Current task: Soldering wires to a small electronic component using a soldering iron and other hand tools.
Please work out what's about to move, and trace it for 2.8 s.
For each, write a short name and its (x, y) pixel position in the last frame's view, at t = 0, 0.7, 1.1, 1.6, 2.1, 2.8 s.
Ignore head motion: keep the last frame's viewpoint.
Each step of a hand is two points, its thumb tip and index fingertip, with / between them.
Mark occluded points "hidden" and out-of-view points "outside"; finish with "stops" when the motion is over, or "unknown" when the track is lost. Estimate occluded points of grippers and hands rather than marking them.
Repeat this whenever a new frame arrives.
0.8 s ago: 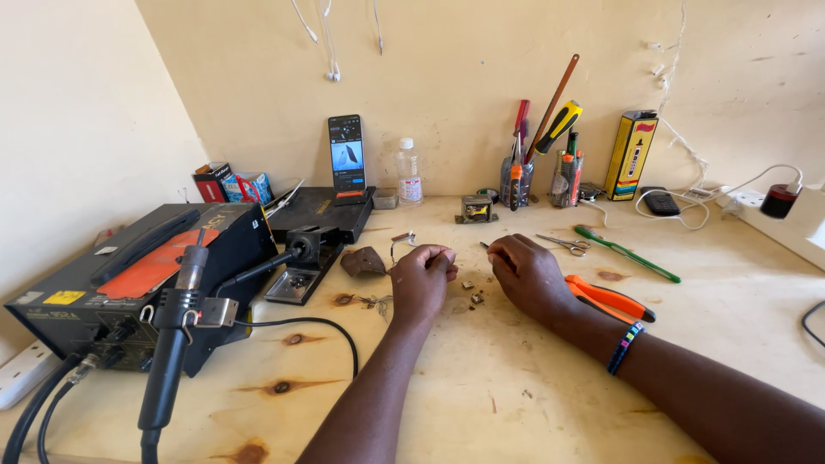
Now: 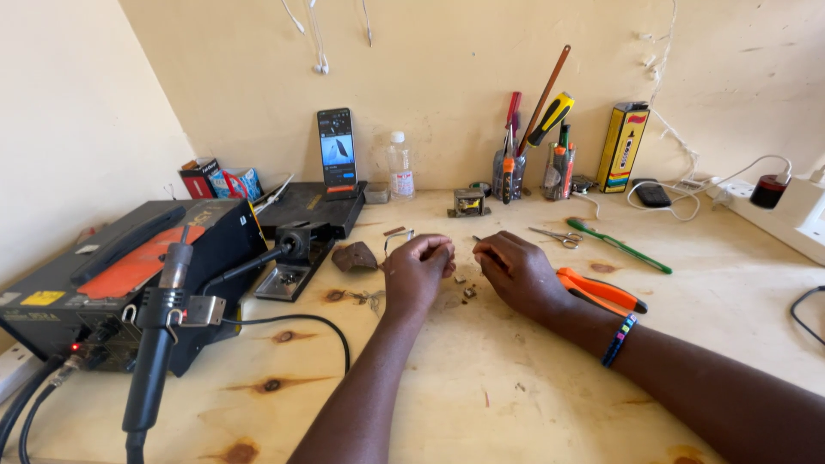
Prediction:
small silver electronic component: (459, 280) (459, 280) (459, 280) (459, 280) (473, 258) (469, 249)
short thin wire: (450, 254) (432, 233) (431, 234) (437, 248) (445, 261) (460, 267)
left hand: (450, 247)/(453, 241) (432, 229)/(431, 219) (430, 230)/(429, 219) (440, 241)/(442, 230) (437, 266)/(450, 248) (464, 255)/(466, 249)
right hand: (481, 253)/(475, 249) (486, 253)/(480, 248) (481, 259)/(474, 257) (470, 267)/(463, 262) (477, 261)/(477, 254) (470, 257)/(470, 249)

